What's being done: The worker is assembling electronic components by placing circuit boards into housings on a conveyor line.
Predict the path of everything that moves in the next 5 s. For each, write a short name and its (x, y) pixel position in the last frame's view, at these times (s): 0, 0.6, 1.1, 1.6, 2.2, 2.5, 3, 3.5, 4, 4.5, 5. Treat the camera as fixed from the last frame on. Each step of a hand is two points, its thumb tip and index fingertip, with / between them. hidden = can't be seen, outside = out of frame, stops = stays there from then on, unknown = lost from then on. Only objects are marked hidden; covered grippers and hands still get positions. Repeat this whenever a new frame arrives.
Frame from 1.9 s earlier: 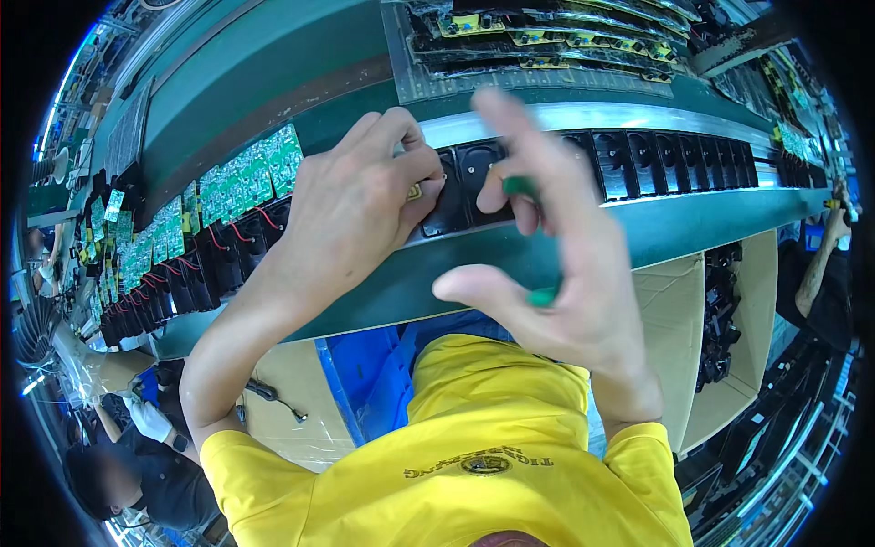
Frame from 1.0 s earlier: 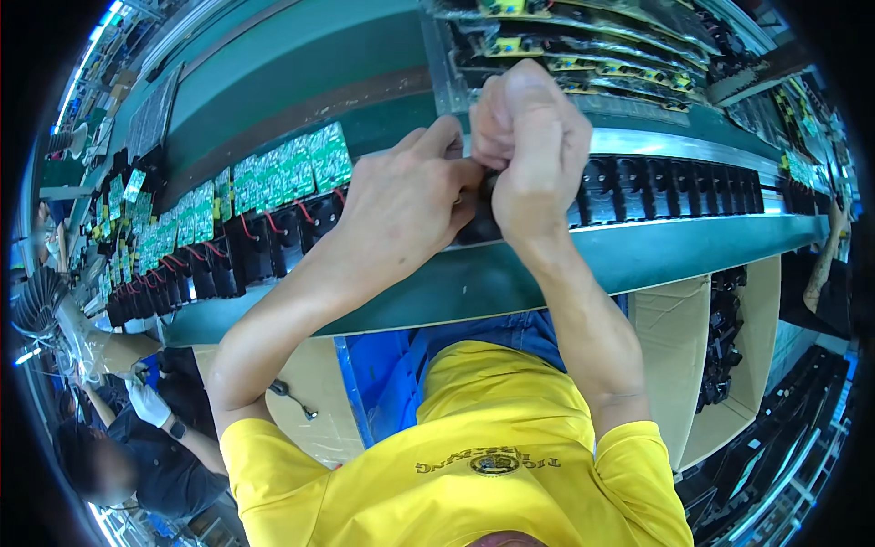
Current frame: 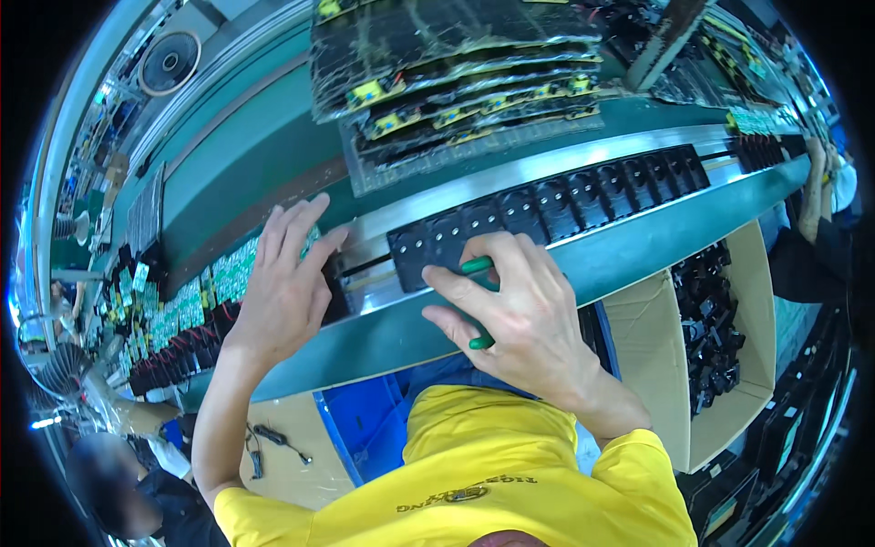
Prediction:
green-handled cutting pliers: (481, 294) (617, 248) (627, 143) (557, 222) (479, 281) (475, 282) (478, 280) (478, 281) (478, 281) (473, 282) (424, 211)
black plastic housing: (332, 290) hidden hidden hidden (338, 308) stops
green circuit board with wires: hidden outside (473, 51) (387, 260) (355, 243) (358, 242) (355, 242) (360, 245) (359, 243) (365, 251) hidden
left hand: (321, 259)/(343, 223) (548, 5)/outside (539, 158)/(584, 29) (454, 283)/(452, 248) (378, 250)/(370, 251) (380, 246)/(371, 246) (380, 247)/(371, 248) (383, 249)/(372, 250) (382, 247)/(373, 248) (386, 251)/(384, 248) (379, 251)/(388, 250)
right hand: (442, 301)/(438, 275) (559, 254)/(564, 222) (551, 133)/(558, 102) (453, 251)/(453, 238) (439, 287)/(439, 266) (441, 285)/(439, 265) (440, 284)/(437, 264) (441, 284)/(437, 265) (441, 283)/(437, 266) (413, 292)/(410, 242) (452, 125)/(399, 148)

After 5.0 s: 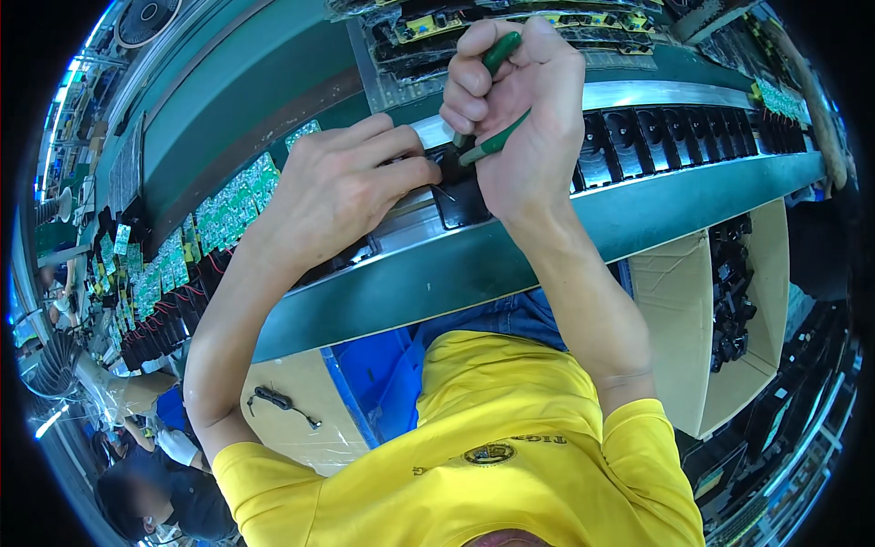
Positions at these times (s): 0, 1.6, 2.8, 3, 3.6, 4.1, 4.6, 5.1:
green-handled cutting pliers: (479, 123) hidden (483, 123) (485, 128) (513, 218) (720, 140) (733, 146) (745, 152)
green circuit board with wires: hidden (424, 178) hidden hidden (434, 125) (364, 102) (300, 159) (300, 158)
black plastic housing: (459, 191) (459, 191) (459, 191) (459, 191) (453, 189) (409, 205) (355, 235) (341, 215)
row of black plastic housings: (680, 138) (680, 138) (680, 138) (680, 138) (680, 138) (680, 138) (638, 135) (643, 141)
left hand: (405, 176)/(417, 175) (434, 159)/(426, 165) (442, 172)/(434, 169) (450, 168)/(442, 164) (426, 165)/(446, 122) (374, 201)/(423, 142) (399, 230)/(385, 203) outside

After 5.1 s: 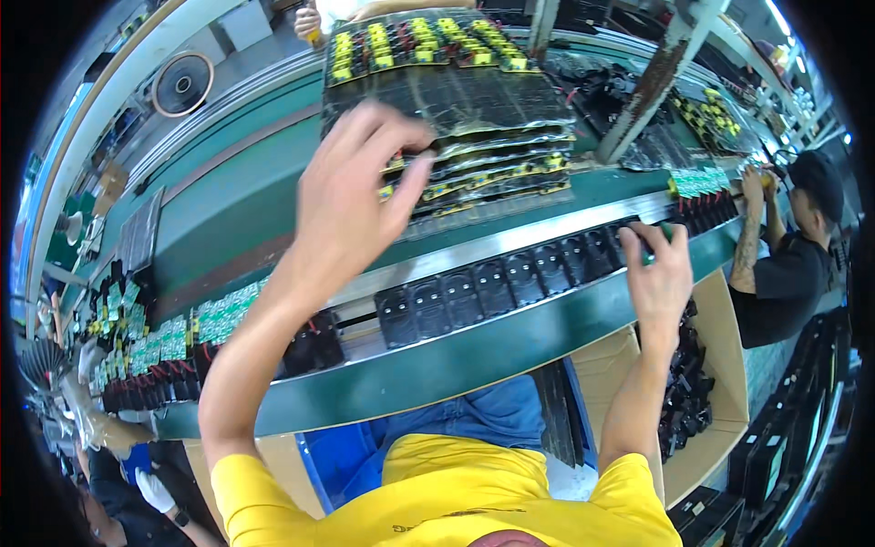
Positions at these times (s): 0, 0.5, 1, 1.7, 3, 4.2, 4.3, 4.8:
green-handled cutting pliers: (648, 249) (634, 284) (617, 244) (551, 314) (445, 347) (469, 332) (463, 324) (453, 333)
green circuit board with wires: hidden (494, 43) (482, 103) (442, 294) (344, 308) hidden hidden hidden
left hand: (418, 171)/(419, 148) (525, 75)/(513, 56) (541, 242)/(577, 141) (448, 309)/(450, 299) (363, 306)/(356, 305) (398, 301)/(391, 297) (399, 298)/(390, 295) (390, 313)/(379, 314)
right hand: (625, 236)/(635, 230) (598, 280)/(605, 261) (557, 229)/(560, 200) (508, 306)/(488, 284) (418, 345)/(415, 333) (445, 339)/(432, 325) (443, 337)/(431, 322) (434, 342)/(423, 327)

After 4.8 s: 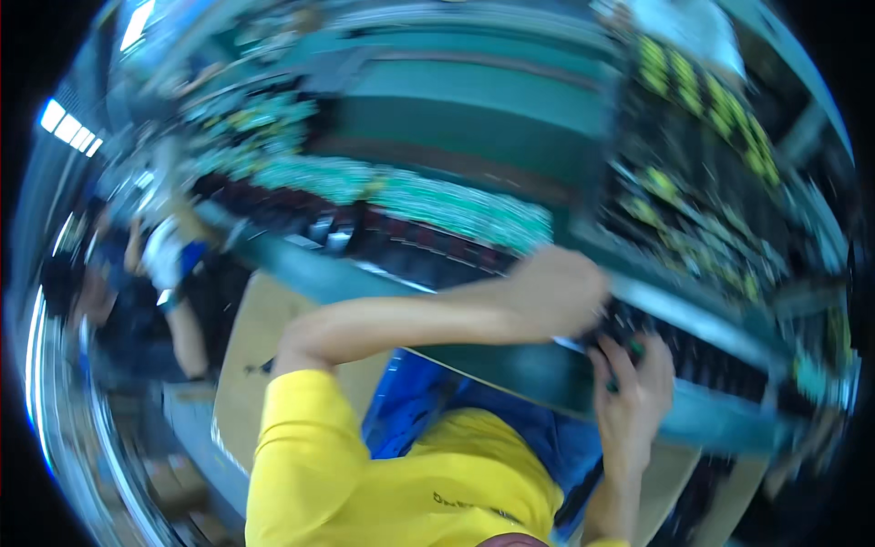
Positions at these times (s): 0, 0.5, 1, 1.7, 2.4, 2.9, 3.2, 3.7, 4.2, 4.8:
green-handled cutting pliers: (626, 364) (612, 367) (608, 365) (613, 360) (697, 432) (692, 429) (690, 434) (683, 433) (694, 440) (685, 440)
green circuit board with wires: hidden (561, 286) (563, 283) (565, 274) (592, 398) (595, 404) (594, 400) (595, 404) (595, 405) (595, 420)
left hand: (586, 308)/(575, 302) (577, 296)/(574, 291) (578, 291)/(574, 288) (582, 295)/(583, 289) (628, 402)/(631, 384) (629, 409)/(632, 392) (630, 410)/(634, 393) (629, 413)/(633, 399) (629, 428)/(634, 415) (633, 428)/(641, 414)
right hand: (604, 359)/(609, 341) (595, 354)/(603, 342) (594, 353)/(602, 342) (594, 358)/(609, 336) (776, 450)/(770, 441) (770, 452)/(764, 444) (769, 455)/(763, 445) (770, 452)/(743, 466) (782, 459)/(759, 466) (766, 454)/(758, 451)

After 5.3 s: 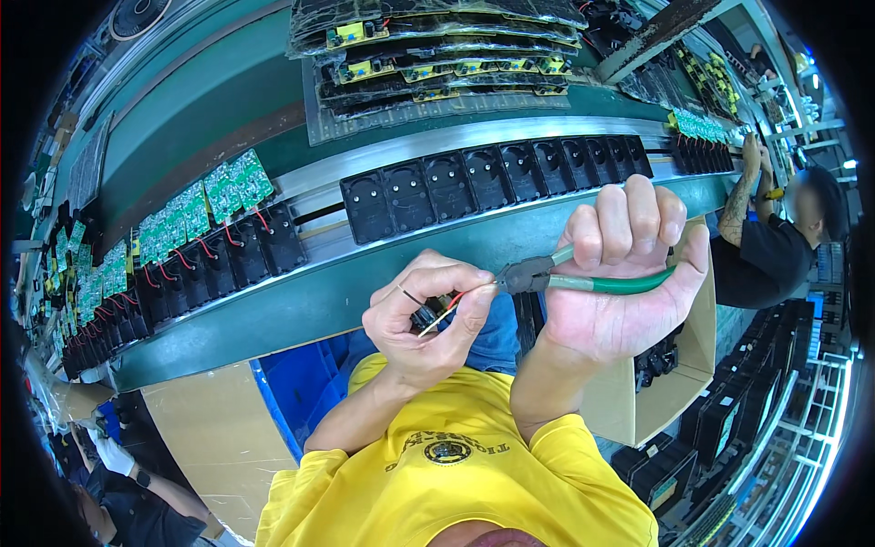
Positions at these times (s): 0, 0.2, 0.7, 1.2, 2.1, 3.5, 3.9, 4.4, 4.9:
green-handled cutting pliers: (563, 273) (563, 275) (561, 276) (564, 276) (564, 278) (570, 278) (623, 359) (708, 462) (592, 288)
green circuit board with wires: (432, 316) (430, 315) (430, 312) (433, 317) (434, 328) (442, 319) (460, 342) (504, 388) (465, 325)
left hand: (489, 293)/(482, 279) (489, 293)/(482, 280) (490, 293)/(482, 279) (490, 295)/(485, 281) (488, 294)/(486, 288) (494, 300)/(491, 289) (494, 338)/(499, 333) (522, 371)/(529, 373) (510, 288)/(517, 293)
right hand: (704, 230)/(680, 242) (706, 235)/(684, 246) (708, 241)/(683, 250) (704, 235)/(681, 240) (694, 225)/(672, 238) (710, 211)/(687, 247) (788, 377)/(703, 418) (701, 533)/(673, 483) (711, 246)/(693, 256)

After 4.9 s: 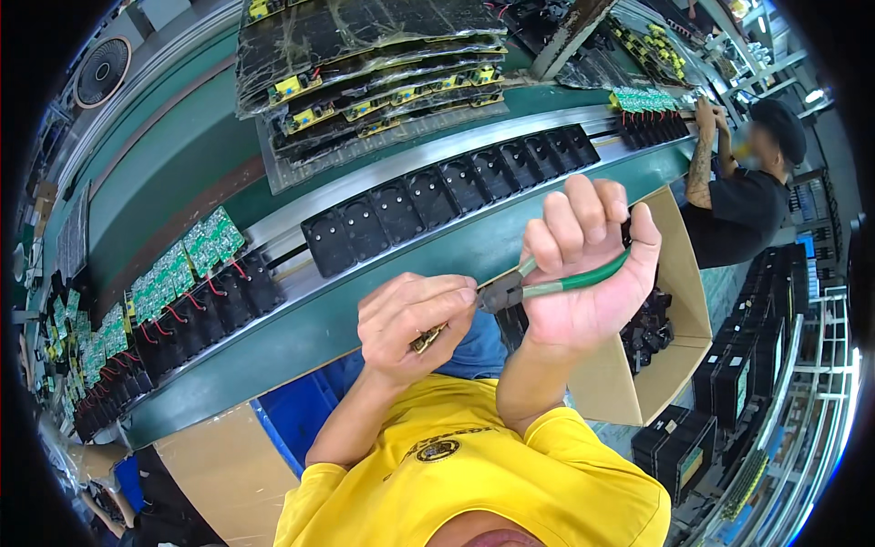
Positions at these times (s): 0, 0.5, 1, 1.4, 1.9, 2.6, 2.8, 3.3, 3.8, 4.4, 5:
green-handled cutting pliers: (539, 280) (529, 281) (530, 294) (536, 362) (541, 292) (404, 257) (390, 265) (393, 265) (393, 266) (381, 262) (340, 198)
green circuit board with wires: (428, 336) (409, 346) (409, 337) (433, 360) (371, 314) (260, 235) (268, 238) (275, 243) (274, 244) (280, 252) (293, 256)
left hand: (467, 296)/(469, 298) (451, 299)/(448, 298) (457, 326)/(455, 314) (461, 350)/(467, 354) (429, 299)/(434, 296) (298, 234)/(293, 240) (295, 233)/(289, 235) (300, 235)/(292, 236) (300, 236)/(293, 237) (299, 246)/(297, 242) (297, 245)/(300, 244)
right hand: (653, 215)/(632, 229) (641, 226)/(625, 228) (662, 223)/(627, 267) (719, 398)/(643, 436) (520, 345)/(505, 298) (370, 264)/(366, 248) (360, 268)/(356, 253) (360, 269)/(356, 254) (359, 269)/(355, 255) (333, 277)/(329, 213) (358, 115)/(311, 139)

